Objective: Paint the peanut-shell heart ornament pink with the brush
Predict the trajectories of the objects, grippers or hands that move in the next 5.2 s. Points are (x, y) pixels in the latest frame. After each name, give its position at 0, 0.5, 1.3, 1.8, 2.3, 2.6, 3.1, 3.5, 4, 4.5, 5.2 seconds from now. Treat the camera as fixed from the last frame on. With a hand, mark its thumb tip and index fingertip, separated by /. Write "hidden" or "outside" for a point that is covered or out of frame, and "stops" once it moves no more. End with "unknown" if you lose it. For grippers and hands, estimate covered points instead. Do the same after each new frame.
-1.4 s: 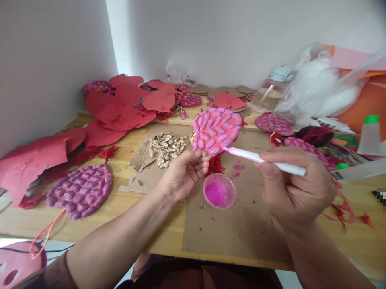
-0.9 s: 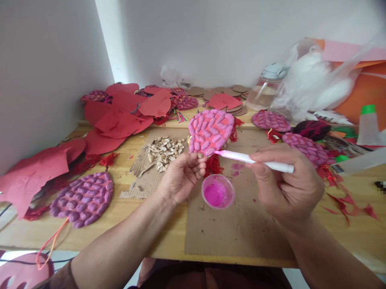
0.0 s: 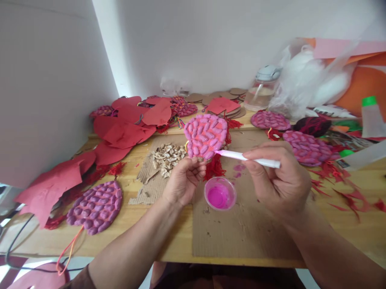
pink peanut-shell heart ornament: (206, 136) (206, 137) (205, 138) (202, 137) (198, 133) (199, 131) (201, 130) (200, 129) (201, 129) (199, 123) (195, 124)
white brush pen with pink tip: (248, 158) (240, 168) (234, 172) (231, 173) (239, 166) (242, 163) (248, 160) (251, 161) (239, 180) (226, 182) (236, 182)
left hand: (198, 159)/(198, 160) (196, 160)/(196, 159) (197, 160)/(197, 159) (197, 159)/(199, 159) (199, 157)/(197, 159) (200, 158)/(196, 160) (201, 158)/(195, 160) (200, 157)/(194, 159) (200, 155)/(194, 156) (199, 154)/(193, 156) (197, 152)/(190, 155)
right hand: (244, 165)/(246, 158) (237, 173)/(237, 168) (231, 176)/(231, 172) (228, 176)/(228, 173) (236, 170)/(236, 166) (241, 166)/(241, 161) (247, 164)/(248, 157) (252, 165)/(252, 160) (240, 177)/(238, 178) (227, 183)/(225, 188) (235, 175)/(232, 180)

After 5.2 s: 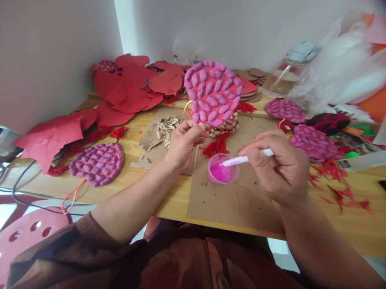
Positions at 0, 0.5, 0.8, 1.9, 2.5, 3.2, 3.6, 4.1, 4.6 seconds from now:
pink peanut-shell heart ornament: (213, 93) (213, 90) (214, 92) (242, 110) (244, 113) (246, 119) (243, 124) (240, 127) (234, 133)
white brush pen with pink tip: (246, 158) (256, 152) (261, 144) (264, 141) (266, 141) (268, 138) (263, 140) (263, 143) (258, 149)
left hand: (208, 125)/(200, 128) (207, 124)/(199, 127) (208, 125)/(201, 127) (219, 136)/(211, 136) (222, 138)/(213, 138) (229, 145)/(218, 144) (225, 139)/(217, 139) (213, 109)/(207, 109) (234, 110)/(222, 116)
right hand: (246, 152)/(241, 156) (271, 139)/(256, 145) (284, 128)/(266, 139) (278, 121)/(270, 133) (276, 122)/(273, 135) (276, 121)/(272, 130) (270, 122)/(268, 132) (267, 124)/(267, 136) (265, 125)/(262, 137)

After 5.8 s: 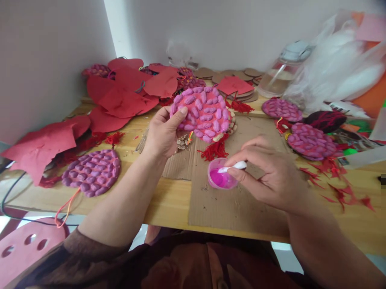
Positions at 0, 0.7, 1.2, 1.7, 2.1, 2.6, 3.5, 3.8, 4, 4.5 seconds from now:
pink peanut-shell heart ornament: (201, 113) (198, 107) (201, 105) (206, 107) (206, 109) (209, 109) stops
white brush pen with pink tip: (232, 168) (229, 168) (270, 147) (264, 145) (257, 153) (258, 148) (267, 143) (265, 143) (261, 146) (272, 145)
left hand: (189, 106)/(180, 113) (188, 101)/(179, 110) (191, 106)/(178, 114) (195, 108)/(180, 118) (195, 109)/(180, 118) (201, 112)/(183, 122) (206, 113)/(184, 123) stops
right hand: (231, 170)/(228, 167) (231, 172)/(228, 171) (271, 151)/(274, 146) (259, 151)/(265, 143) (254, 157)/(254, 153) (258, 154)/(260, 147) (264, 150)/(268, 144) (262, 150)/(266, 144) (260, 151)/(264, 145) (268, 151)/(272, 145)

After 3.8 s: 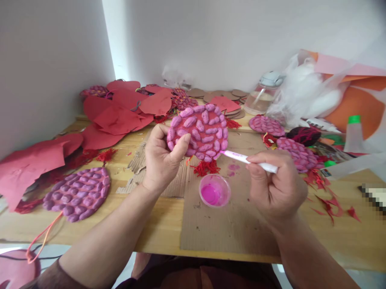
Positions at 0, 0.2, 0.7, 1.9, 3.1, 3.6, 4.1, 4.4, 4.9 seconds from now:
white brush pen with pink tip: (249, 161) (246, 163) (254, 162) (248, 167) (245, 166) (244, 167) (238, 168) (240, 169) (242, 166)
left hand: (195, 135)/(176, 142) (195, 135)/(176, 142) (194, 136)/(175, 142) (196, 138)/(177, 145) (185, 131)/(170, 139) (180, 127)/(173, 134) (182, 129)/(175, 136) stops
right hand: (247, 166)/(249, 161) (246, 168)/(248, 162) (252, 167)/(254, 163) (245, 174)/(248, 168) (243, 170)/(245, 168) (241, 170)/(243, 169) (238, 172)/(238, 171) (240, 172)/(240, 171) (241, 171)/(244, 168)

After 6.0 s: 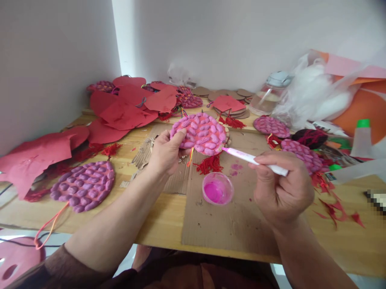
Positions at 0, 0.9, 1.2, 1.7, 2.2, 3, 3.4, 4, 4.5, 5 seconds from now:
white brush pen with pink tip: (255, 161) (247, 163) (247, 164) (250, 160) (256, 157) (256, 157) (264, 155) (262, 152) (264, 159) (261, 161)
right hand: (254, 166)/(255, 162) (249, 167)/(251, 163) (248, 167)/(250, 163) (253, 164)/(254, 160) (259, 161)/(257, 156) (263, 159)/(261, 156) (266, 155)/(270, 154) (269, 151)/(269, 150) (267, 156)/(268, 156) (257, 161)/(264, 158)

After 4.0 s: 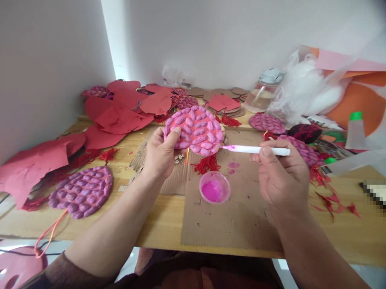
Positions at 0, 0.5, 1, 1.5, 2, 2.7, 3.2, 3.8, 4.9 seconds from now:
white brush pen with pink tip: (256, 149) (257, 156) (254, 158) (255, 167) (219, 183) (236, 174) (255, 158) (256, 155) (257, 155)
right hand: (262, 148)/(262, 147) (259, 154)/(260, 154) (251, 159)/(257, 156) (254, 166)/(248, 165) (217, 185)/(218, 185) (238, 171)/(235, 169) (255, 159)/(258, 153) stops

